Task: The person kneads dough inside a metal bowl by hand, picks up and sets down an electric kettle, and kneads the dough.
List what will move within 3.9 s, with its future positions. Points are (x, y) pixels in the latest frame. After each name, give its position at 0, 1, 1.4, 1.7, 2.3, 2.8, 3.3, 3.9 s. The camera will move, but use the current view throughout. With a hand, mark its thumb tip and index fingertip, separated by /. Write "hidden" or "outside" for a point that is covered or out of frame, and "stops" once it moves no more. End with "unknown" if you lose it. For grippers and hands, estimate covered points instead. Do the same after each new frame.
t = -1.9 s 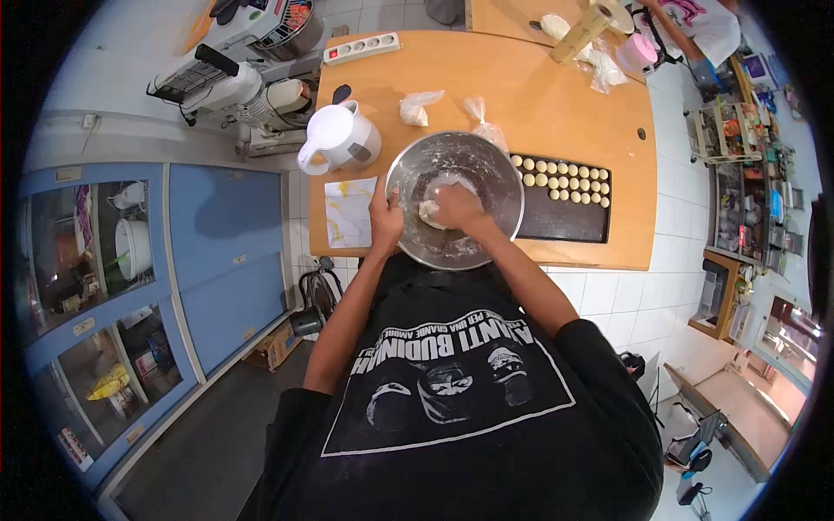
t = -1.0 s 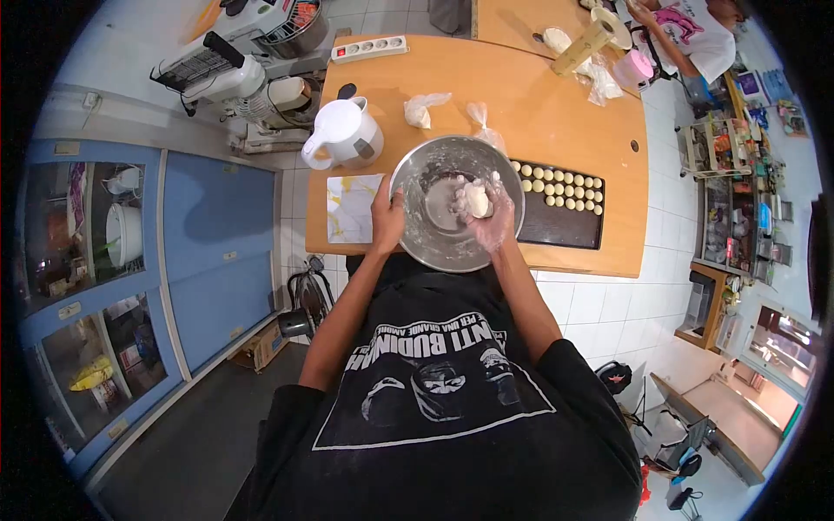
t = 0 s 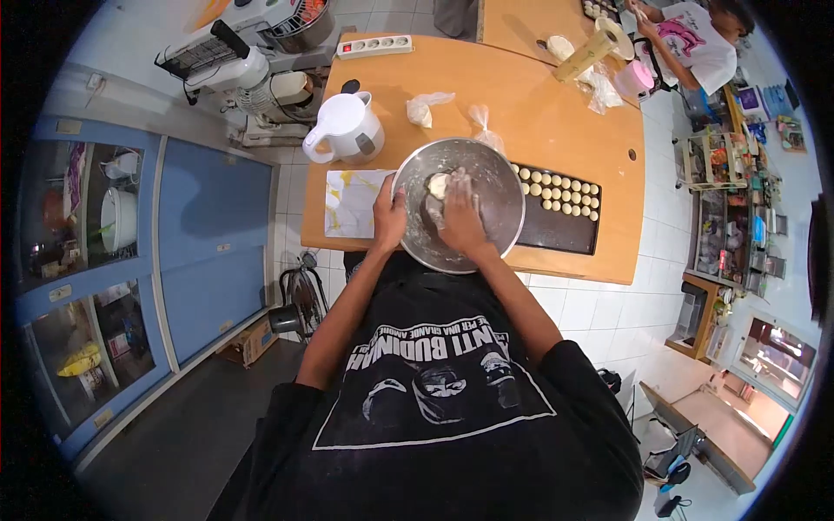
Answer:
lump of pale dough: (440, 186) (453, 203) (463, 209) (448, 194) (454, 213) (445, 204) (454, 197) (418, 199)
right hand: (437, 211)/(454, 177) (458, 188)/(442, 183) (467, 186)/(460, 194) (467, 180)/(447, 179) (456, 188)/(448, 188) (454, 186)/(437, 184) (465, 183)/(459, 178) (414, 206)/(416, 193)

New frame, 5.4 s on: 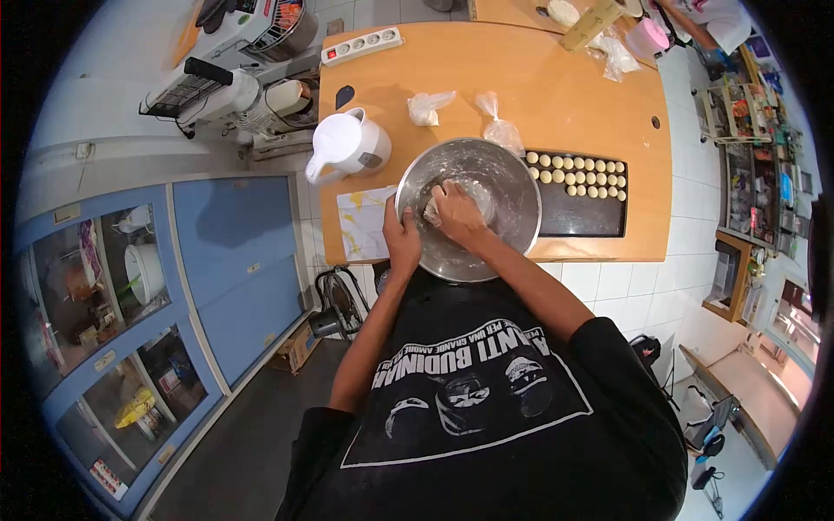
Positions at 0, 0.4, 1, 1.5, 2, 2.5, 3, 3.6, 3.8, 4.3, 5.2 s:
lump of pale dough: (437, 208) (438, 210) (445, 205) (440, 205) (450, 214) (453, 223) (492, 210) (458, 204) (440, 207) (486, 203) (452, 250)
right hand: (432, 211)/(439, 196) (434, 225)/(442, 205) (461, 248)/(445, 212) (438, 213)/(435, 195) (464, 227)/(458, 190) (455, 205)/(440, 205) (491, 181)/(484, 198) (460, 219)/(454, 186) (445, 227)/(438, 197) (488, 224)/(484, 191) (469, 261)/(447, 237)

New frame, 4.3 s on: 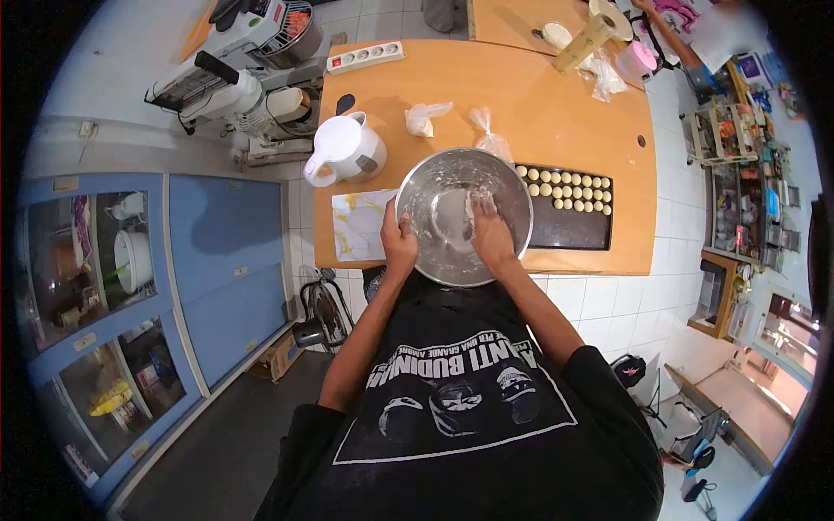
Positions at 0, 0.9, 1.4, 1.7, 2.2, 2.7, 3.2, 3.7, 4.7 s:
lump of pale dough: (477, 208) (442, 253) (431, 246) (457, 251) (429, 237) (441, 252) (415, 235) (436, 229) (456, 228)
left hand: (407, 214)/(404, 198) (400, 216)/(398, 196) (402, 216)/(397, 193) (396, 203)/(391, 180) (398, 200)/(394, 179) (396, 188)/(401, 184) (397, 191)/(409, 184) stops
right hand: (478, 229)/(475, 197) (458, 264)/(438, 240) (441, 253)/(430, 238) (469, 253)/(451, 238) (438, 248)/(425, 223) (453, 253)/(444, 236) (421, 253)/(413, 225) (443, 242)/(436, 211) (465, 209)/(448, 216)

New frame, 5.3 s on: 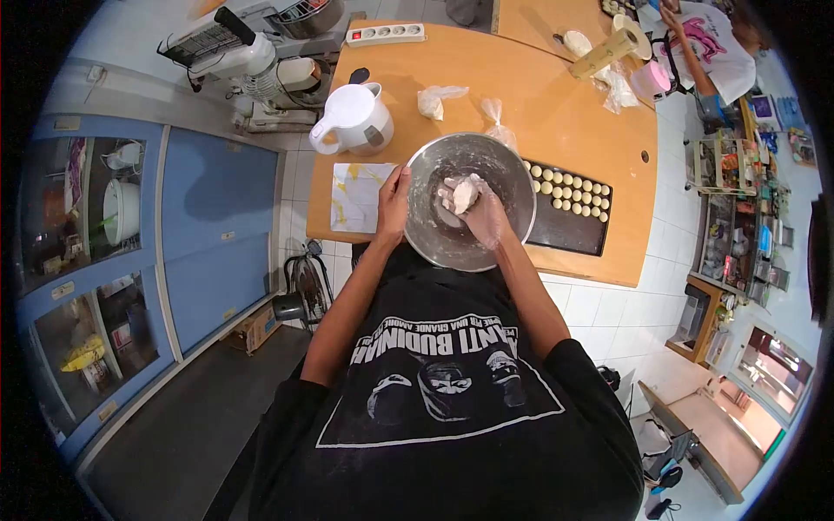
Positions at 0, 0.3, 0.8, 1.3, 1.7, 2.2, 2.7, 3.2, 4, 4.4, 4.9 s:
large metal mixing bowl: (469, 202) (469, 202) (469, 201) (470, 202) (469, 202) (469, 202) (470, 203) (471, 203) (459, 202) (445, 200) (436, 195)
lump of pale dough: (464, 195) (478, 201) (475, 206) (458, 198) (465, 208) (470, 209) (444, 217) (443, 225) (460, 216) (444, 212) (443, 204)
left hand: (406, 169)/(415, 164) (407, 170)/(416, 165) (407, 170)/(414, 164) (407, 172)/(413, 164) (408, 171)/(415, 163) (408, 170)/(414, 165) (407, 172)/(415, 166) (408, 173)/(414, 164) (398, 169)/(404, 161) (385, 165)/(389, 157) (378, 158)/(382, 154)
right hand: (481, 171)/(465, 177) (488, 177)/(473, 180) (479, 180)/(471, 191) (459, 192)/(460, 179) (470, 180)/(456, 180) (473, 184)/(467, 185) (445, 209)/(448, 189) (443, 233)/(439, 206) (459, 192)/(453, 200) (444, 190)/(438, 196) (446, 192)/(436, 187)

